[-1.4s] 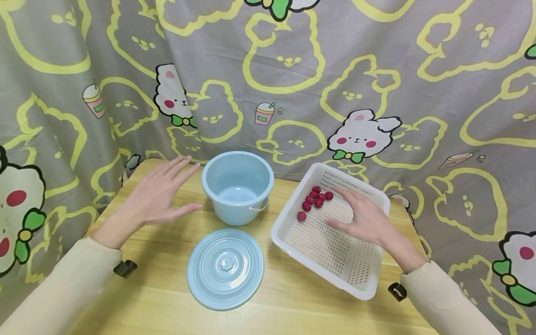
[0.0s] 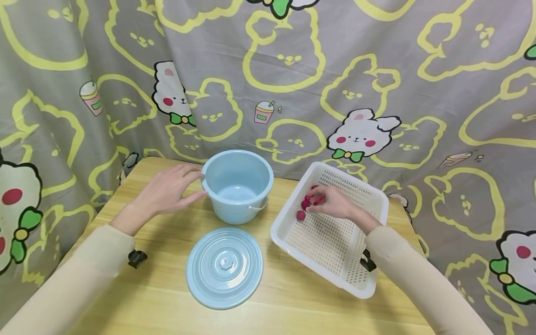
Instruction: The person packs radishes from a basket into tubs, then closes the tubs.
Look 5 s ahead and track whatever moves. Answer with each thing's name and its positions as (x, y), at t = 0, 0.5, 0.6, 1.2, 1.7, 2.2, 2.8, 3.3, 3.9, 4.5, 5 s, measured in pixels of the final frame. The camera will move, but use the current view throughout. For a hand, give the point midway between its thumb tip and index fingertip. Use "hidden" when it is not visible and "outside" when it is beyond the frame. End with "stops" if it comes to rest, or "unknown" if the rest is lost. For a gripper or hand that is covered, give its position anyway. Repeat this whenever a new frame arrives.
red radish: (301, 215) (301, 215) (301, 215) (301, 214) (300, 215) (302, 214) (310, 204) (312, 189) (305, 178) (286, 169) (267, 166)
right hand: (309, 204) (306, 210) (304, 212) (301, 217) (300, 218) (301, 217) (312, 208) (313, 193) (305, 181) (285, 171) (266, 168)

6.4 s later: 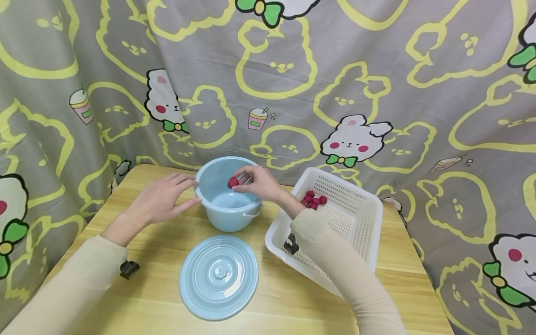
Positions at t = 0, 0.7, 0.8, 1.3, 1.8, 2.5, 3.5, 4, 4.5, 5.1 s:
red radish: (233, 182) (221, 198) stops
right hand: (232, 185) (235, 179) (238, 177) (259, 174) (284, 176) (305, 187) (306, 206) (304, 211) (303, 212) (299, 215)

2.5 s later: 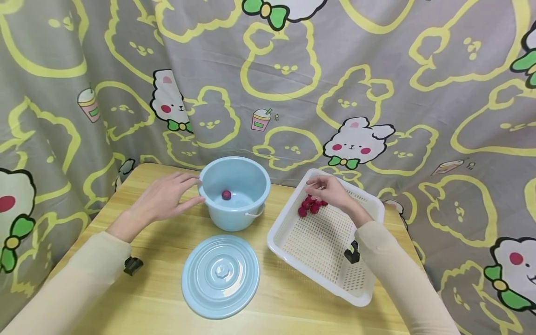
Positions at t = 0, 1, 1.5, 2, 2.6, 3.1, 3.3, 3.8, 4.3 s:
red radish: (302, 211) (302, 211) (302, 211) (301, 213) (300, 213) (305, 206) (305, 202) (303, 194) (297, 186)
right hand: (307, 188) (308, 207) (306, 212) (305, 213) (301, 215) (306, 210) (307, 207) (305, 197) (297, 188)

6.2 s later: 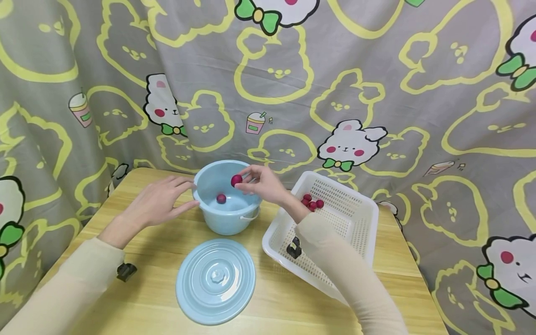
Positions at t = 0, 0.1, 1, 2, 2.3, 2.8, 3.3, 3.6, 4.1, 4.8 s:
red radish: (236, 181) (235, 182) hidden (231, 200) stops
right hand: (236, 182) (234, 183) (230, 186) (259, 183) (272, 181) (289, 179) (300, 183) (303, 188) (307, 197) (312, 206)

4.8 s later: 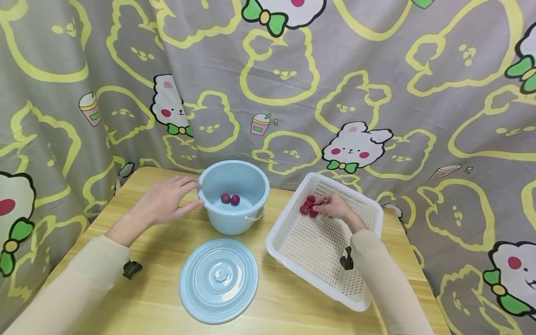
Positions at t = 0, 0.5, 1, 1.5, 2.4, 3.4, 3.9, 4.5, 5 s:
red radish: (313, 213) (312, 213) (312, 212) (314, 210) (308, 195) (282, 179) (264, 176) (244, 176) (238, 182)
right hand: (316, 207) (315, 210) (313, 213) (315, 210) (309, 195) (284, 179) (264, 175) (243, 176) (236, 181)

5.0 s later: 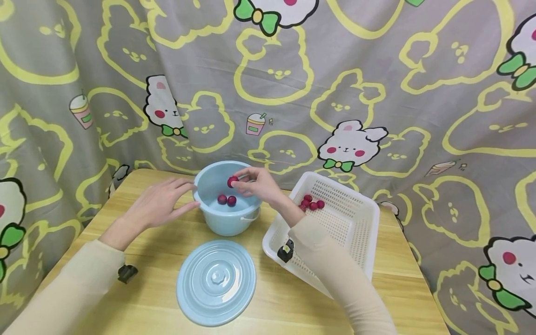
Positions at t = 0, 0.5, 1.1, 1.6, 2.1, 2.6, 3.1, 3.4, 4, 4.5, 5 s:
red radish: (233, 182) (214, 204) stops
right hand: (231, 182) (231, 184) (235, 182) (244, 182) (258, 179) (277, 181) (295, 185) (301, 188) (304, 196) (306, 204) (304, 208)

